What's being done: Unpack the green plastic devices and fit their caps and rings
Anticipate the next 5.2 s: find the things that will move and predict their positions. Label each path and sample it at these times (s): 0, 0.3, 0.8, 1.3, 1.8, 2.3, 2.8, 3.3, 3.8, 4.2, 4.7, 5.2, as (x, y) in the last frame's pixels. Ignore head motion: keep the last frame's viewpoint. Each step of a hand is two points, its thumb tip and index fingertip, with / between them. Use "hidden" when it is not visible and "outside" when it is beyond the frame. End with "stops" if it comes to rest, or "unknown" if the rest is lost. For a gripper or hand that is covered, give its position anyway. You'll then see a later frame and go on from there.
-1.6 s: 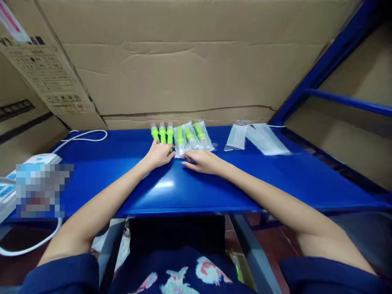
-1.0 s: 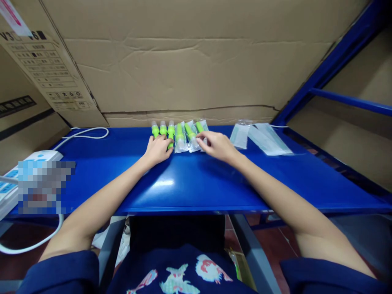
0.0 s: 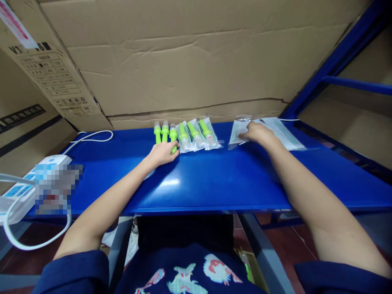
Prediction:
green plastic device with clear cap: (173, 137) (174, 138) (174, 138) (194, 132) (204, 132) (192, 131) (197, 121) (199, 119) (195, 134) (190, 139) (189, 141) (197, 134)
clear plastic bag: (234, 125) (228, 120) (193, 140) (193, 139) (196, 148) (196, 148) (196, 148) (177, 142) (157, 138) (148, 141) (148, 145) (149, 146)
left hand: (177, 151)/(177, 147) (177, 152)/(177, 148) (180, 142)/(182, 140) (189, 148)/(193, 142) (193, 149)/(196, 137) (177, 125)/(179, 129) (190, 144)/(186, 155) (164, 143)/(162, 146) (152, 130)/(149, 125) (167, 142)/(166, 135) (171, 149)/(167, 133) (171, 147)/(167, 132)

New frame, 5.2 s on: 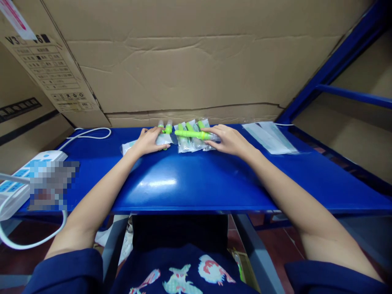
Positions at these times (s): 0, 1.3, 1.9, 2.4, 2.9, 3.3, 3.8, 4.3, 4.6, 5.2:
green plastic device with clear cap: (195, 135) (190, 139) (191, 138) (189, 142) (183, 141) (176, 140) (173, 144) (172, 146) (167, 149) (163, 148)
clear plastic bag: (147, 145) (152, 145) (152, 142) (152, 145) (151, 143) (151, 144) (155, 148) (160, 149) stops
left hand: (169, 146)/(165, 131) (174, 150)/(175, 134) (164, 139)/(172, 132) (170, 143)/(176, 136) (169, 143)/(176, 136) (167, 143)/(173, 136) (172, 146)/(178, 138) (177, 150)/(182, 140) (181, 152)/(186, 143) (177, 148)/(182, 140)
right hand: (206, 141)/(201, 131) (200, 146)/(195, 134) (199, 144)/(198, 136) (195, 149)/(194, 135) (194, 146)/(197, 135) (196, 143)/(196, 137) (193, 148)/(193, 143) (189, 151)/(191, 145) (187, 153)/(194, 150) (189, 150)/(186, 146)

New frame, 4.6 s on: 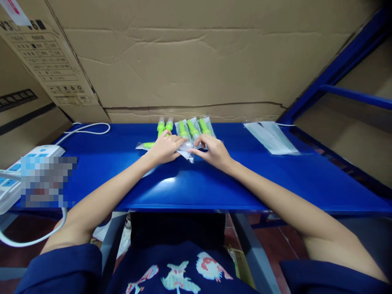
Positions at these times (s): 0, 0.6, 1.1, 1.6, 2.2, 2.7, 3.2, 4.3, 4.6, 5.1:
green plastic device with clear cap: (168, 146) (164, 146) (162, 148) (161, 150) (160, 150) (161, 150) (165, 152) (167, 154) (167, 155) (164, 165)
clear plastic bag: (164, 148) (162, 146) (162, 148) (161, 150) (161, 150) (162, 150) (165, 152) (167, 155) (167, 156) (164, 165)
left hand: (182, 150)/(187, 141) (178, 145)/(183, 138) (179, 148)/(183, 142) (179, 149)/(182, 143) (180, 150)/(181, 143) (181, 151)/(182, 144) (188, 158)/(187, 146) (188, 158)/(188, 154) (186, 156)/(188, 151) (184, 158)/(183, 151)
right hand: (188, 151)/(196, 148) (191, 147)/(187, 144) (187, 153)/(188, 147) (188, 159)/(193, 150) (192, 151)/(196, 150) (195, 153)/(194, 147) (199, 147)/(199, 136) (191, 154)/(192, 152) (189, 157)/(190, 154) (190, 155)/(189, 145)

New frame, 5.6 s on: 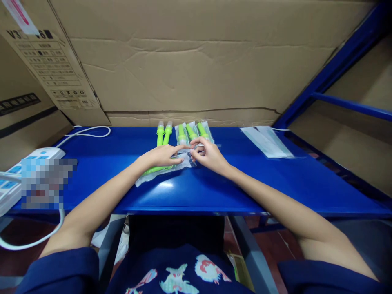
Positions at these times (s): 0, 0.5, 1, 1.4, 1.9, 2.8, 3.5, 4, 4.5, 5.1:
green plastic device with clear cap: (163, 167) (163, 168) (161, 169) (167, 167) (179, 157) (180, 150) stops
clear plastic bag: (163, 167) (163, 168) (162, 170) (167, 168) (179, 160) (181, 154) stops
left hand: (183, 160)/(188, 150) (184, 160)/(188, 146) (181, 165)/(185, 148) (186, 150)/(183, 133) (181, 127)/(180, 120) (174, 122)/(177, 125) (180, 126)/(177, 118) (179, 120)/(176, 132) stops
right hand: (190, 151)/(191, 146) (188, 152)/(192, 153) (186, 152)/(190, 156) (189, 144)/(187, 146) (182, 132)/(185, 133) (182, 129)/(180, 129) (180, 122)/(184, 130) (181, 127)/(186, 132) stops

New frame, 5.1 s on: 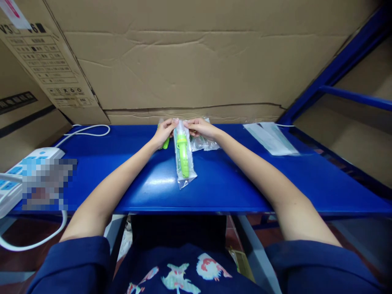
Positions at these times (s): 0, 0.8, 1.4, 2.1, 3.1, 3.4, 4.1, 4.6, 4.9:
green plastic device with clear cap: (183, 149) (186, 133) (185, 135) (186, 139) (184, 141) (184, 141) (187, 141) stops
clear plastic bag: (183, 153) (186, 136) (185, 137) (186, 141) (184, 143) (183, 143) (187, 143) stops
left hand: (181, 118)/(175, 129) (189, 99)/(181, 116) (186, 100)/(180, 116) (187, 106)/(179, 122) (187, 113)/(175, 123) (190, 111)/(176, 121) (188, 115)/(178, 125) stops
right hand: (180, 123)/(185, 131) (187, 108)/(191, 118) (185, 105)/(188, 117) (184, 110)/(188, 119) (180, 109)/(186, 120) (184, 106)/(184, 122) (183, 111)/(189, 125) (183, 113)/(190, 126) (183, 112)/(187, 123)

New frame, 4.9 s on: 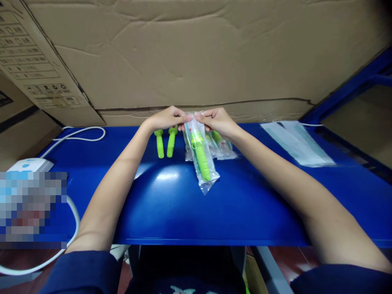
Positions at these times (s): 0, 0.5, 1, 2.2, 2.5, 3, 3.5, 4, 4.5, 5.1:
green plastic device with clear cap: (200, 149) (200, 147) (209, 126) (223, 96) (226, 93) (206, 103) (271, 125) (241, 136) (234, 140) (232, 137)
clear plastic bag: (200, 152) (200, 149) (209, 127) (223, 96) (226, 93) (206, 105) (271, 127) (242, 137) (236, 141) (233, 138)
left hand: (198, 119)/(185, 130) (200, 115)/(186, 126) (204, 108)/(192, 129) (198, 133)/(201, 123) (196, 101)/(195, 104) (168, 77)/(167, 77) (176, 90)/(180, 89) (187, 96)/(192, 96) (188, 103)/(189, 107) (180, 126)/(180, 128)
right hand: (194, 114)/(197, 127) (197, 107)/(202, 124) (217, 88)/(220, 108) (254, 67)/(252, 81) (269, 70)/(260, 77) (223, 98)/(231, 114) (287, 131)/(296, 150) (245, 144)/(249, 154) (242, 155)/(253, 154) (259, 130)/(263, 134)

